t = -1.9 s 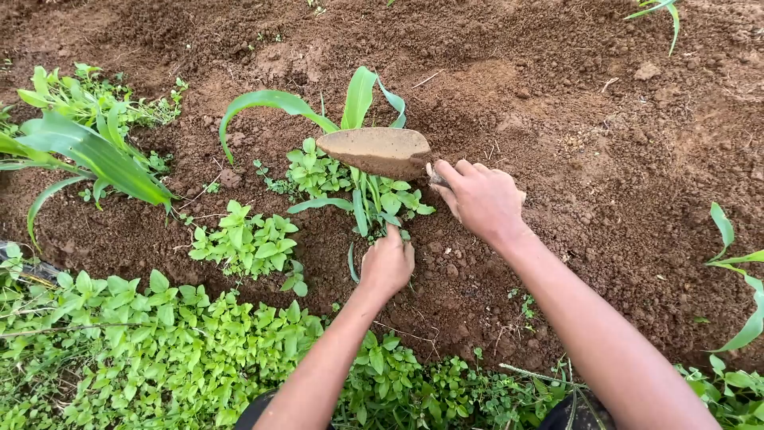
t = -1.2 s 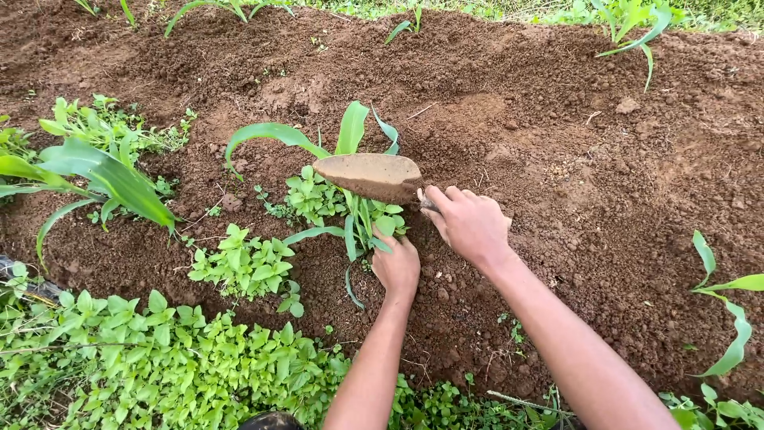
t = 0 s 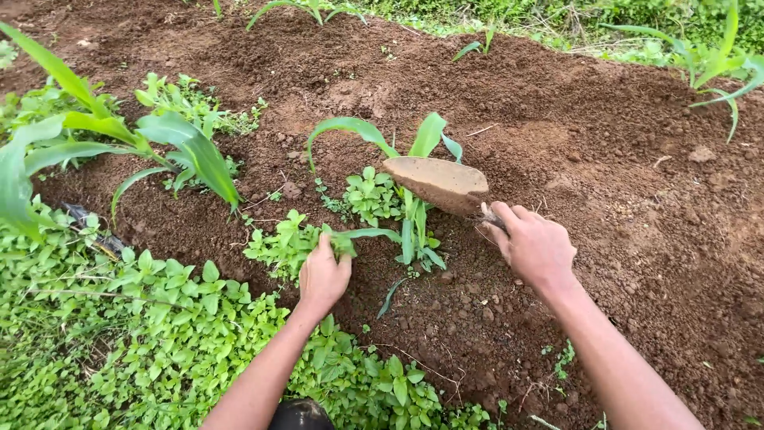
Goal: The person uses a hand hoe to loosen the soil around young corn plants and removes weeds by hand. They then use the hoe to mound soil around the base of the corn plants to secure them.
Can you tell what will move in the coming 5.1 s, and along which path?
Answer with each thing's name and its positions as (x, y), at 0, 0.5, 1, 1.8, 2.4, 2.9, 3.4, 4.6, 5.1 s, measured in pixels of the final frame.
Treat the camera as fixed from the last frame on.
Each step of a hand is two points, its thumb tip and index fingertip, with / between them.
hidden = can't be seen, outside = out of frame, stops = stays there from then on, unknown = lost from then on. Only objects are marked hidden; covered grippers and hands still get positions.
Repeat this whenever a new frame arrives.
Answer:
broadleaf weed clump: (371, 196) (386, 196) (369, 230) (321, 286) hidden hidden hidden hidden hidden
large broadleaf weed clump: (286, 246) (286, 246) (286, 246) (286, 246) (332, 258) (311, 335) hidden hidden hidden
left hand: (346, 257)/(338, 244) (377, 212)/(380, 203) (368, 242)/(364, 235) (341, 301)/(338, 301) (322, 274)/(321, 253) (311, 336)/(320, 342) (305, 249)/(259, 226) (341, 201)/(344, 194) (351, 192)/(345, 194)

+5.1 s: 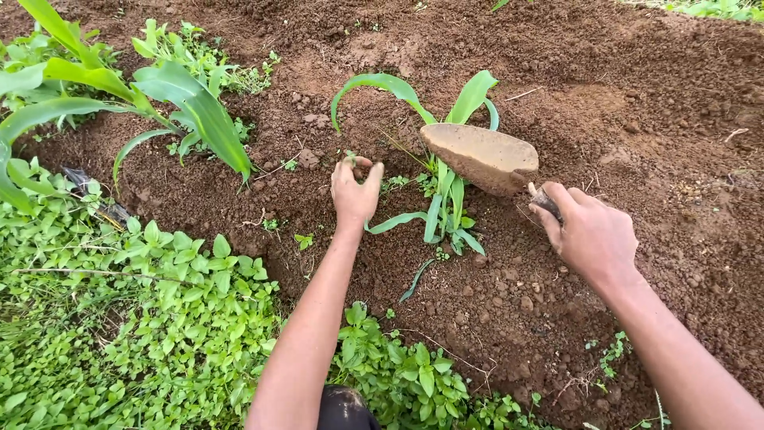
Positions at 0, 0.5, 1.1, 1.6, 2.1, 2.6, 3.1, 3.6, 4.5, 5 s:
metal hand trowel: (491, 160) (497, 162) (510, 155) (507, 154) (519, 153) (506, 176) (462, 170) (469, 161) (400, 171) (305, 258)
thin grassy weed tuft: (418, 165) (418, 165) (433, 186) (397, 172) (436, 244) (460, 230) (490, 221) (503, 232) hidden hidden
left hand: (378, 165)/(370, 166) (394, 211)/(388, 230) (431, 193)/(439, 183) (387, 194)/(382, 206) (436, 267)/(435, 244) (450, 255)/(438, 240) (481, 237)/(475, 220) (501, 257)/(489, 254) (383, 197)/(385, 207) (369, 197)/(365, 207)
right hand: (533, 207)/(544, 189) (548, 210)/(551, 191) (556, 214)/(562, 195) (555, 210)/(563, 191) (567, 212)/(574, 192) (585, 222)/(586, 198) (522, 205)/(520, 183) (529, 199)/(529, 180) (426, 275)/(440, 262) (373, 324)/(383, 334)

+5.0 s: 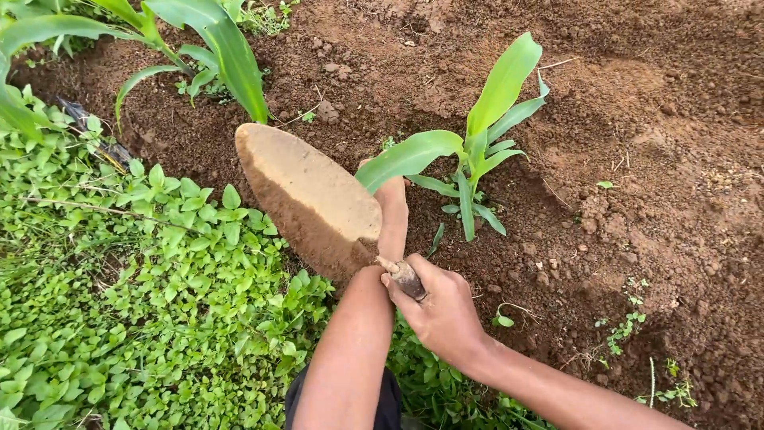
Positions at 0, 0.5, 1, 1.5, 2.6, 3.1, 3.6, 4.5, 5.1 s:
metal hand trowel: (322, 209) (560, 84) (470, 186) (515, 148) (528, 133) (532, 133) (529, 133) (554, 134) (634, 115)
left hand: (381, 158)/(377, 168) (399, 151)/(394, 150) (453, 190)/(451, 182) (444, 238)/(445, 214) (463, 186)/(450, 160) (450, 184)/(456, 179) (375, 207)/(355, 217) (404, 192)/(396, 183) (445, 230)/(445, 215)
right hand: (388, 282)/(397, 292) (534, 191)/(528, 194) (543, 224)/(556, 204) (560, 205)/(574, 192) (572, 194)/(586, 183) (573, 196)/(587, 185) (570, 195)/(586, 185) (592, 202)/(609, 192) (646, 197)/(662, 195)

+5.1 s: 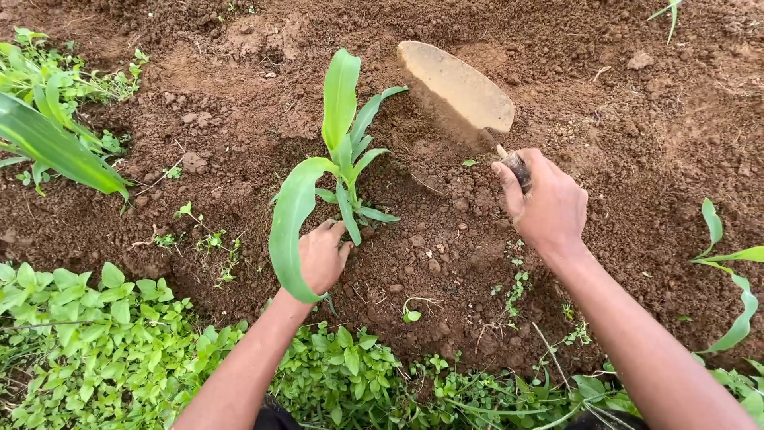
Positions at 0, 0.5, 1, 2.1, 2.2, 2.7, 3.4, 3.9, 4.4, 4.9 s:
metal hand trowel: (466, 100) (490, 100) (482, 107) (546, 62) (550, 62) (507, 102) (529, 59) (492, 109) (545, 109) (541, 106)
left hand: (349, 245)/(345, 231) (380, 266)/(375, 253) (379, 255)/(365, 281) (471, 180)/(463, 153) (466, 173)/(446, 144) (466, 170)/(441, 136) (447, 159)/(418, 130) (447, 156)/(412, 129) (493, 155)/(470, 135) (410, 179)/(403, 161)
right hand: (497, 171)/(512, 165) (518, 168)/(531, 169) (512, 178)/(524, 174) (547, 114)/(560, 108) (545, 109)/(554, 111) (506, 158)/(515, 153) (516, 104)/(532, 94) (495, 167)/(505, 161) (547, 163)/(550, 170) (540, 164)/(549, 170)

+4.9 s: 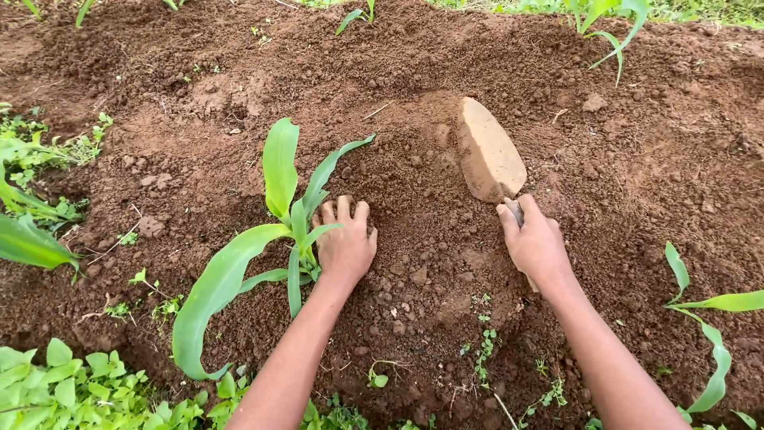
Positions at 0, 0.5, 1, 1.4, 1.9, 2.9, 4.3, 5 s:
metal hand trowel: (492, 156) (496, 154) (497, 153) (496, 156) (496, 158) (412, 131) (478, 162) (475, 166)
left hand: (372, 229)/(364, 211) (427, 180)/(395, 149) (406, 245)/(410, 229) (330, 325)/(350, 294) (394, 341)/(402, 299) (409, 268)/(389, 226) (392, 214)/(387, 204) (305, 312)/(298, 297)
right hand: (496, 213)/(507, 217) (500, 211)/(508, 218) (501, 213)/(507, 224) (504, 214)/(508, 226) (503, 214)/(508, 218) (422, 171)/(434, 180) (490, 217)/(503, 223) (494, 214)/(504, 228)

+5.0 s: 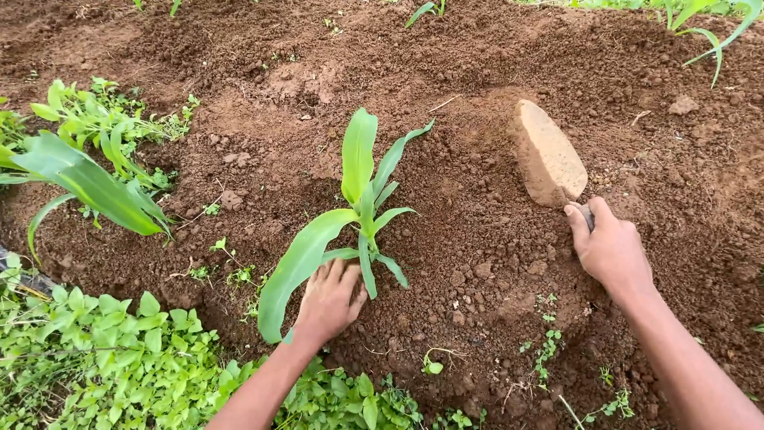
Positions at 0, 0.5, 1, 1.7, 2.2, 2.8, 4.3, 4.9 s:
metal hand trowel: (552, 160) (554, 160) (559, 145) (540, 131) (464, 178) (543, 152) (508, 127) (357, 47)
left hand: (364, 291)/(358, 276) (354, 255)/(331, 214) (336, 241)/(323, 209) (342, 240)/(333, 212) (354, 264)/(338, 231) (505, 222)/(482, 190) (368, 229)/(378, 209) (368, 220)/(393, 214)
right hand: (569, 209)/(577, 225) (572, 212)/(580, 227) (570, 194)/(582, 208) (536, 172)/(563, 153) (470, 230)/(490, 229) (547, 202)/(565, 207) (532, 175)/(546, 186) (382, 72)/(399, 74)

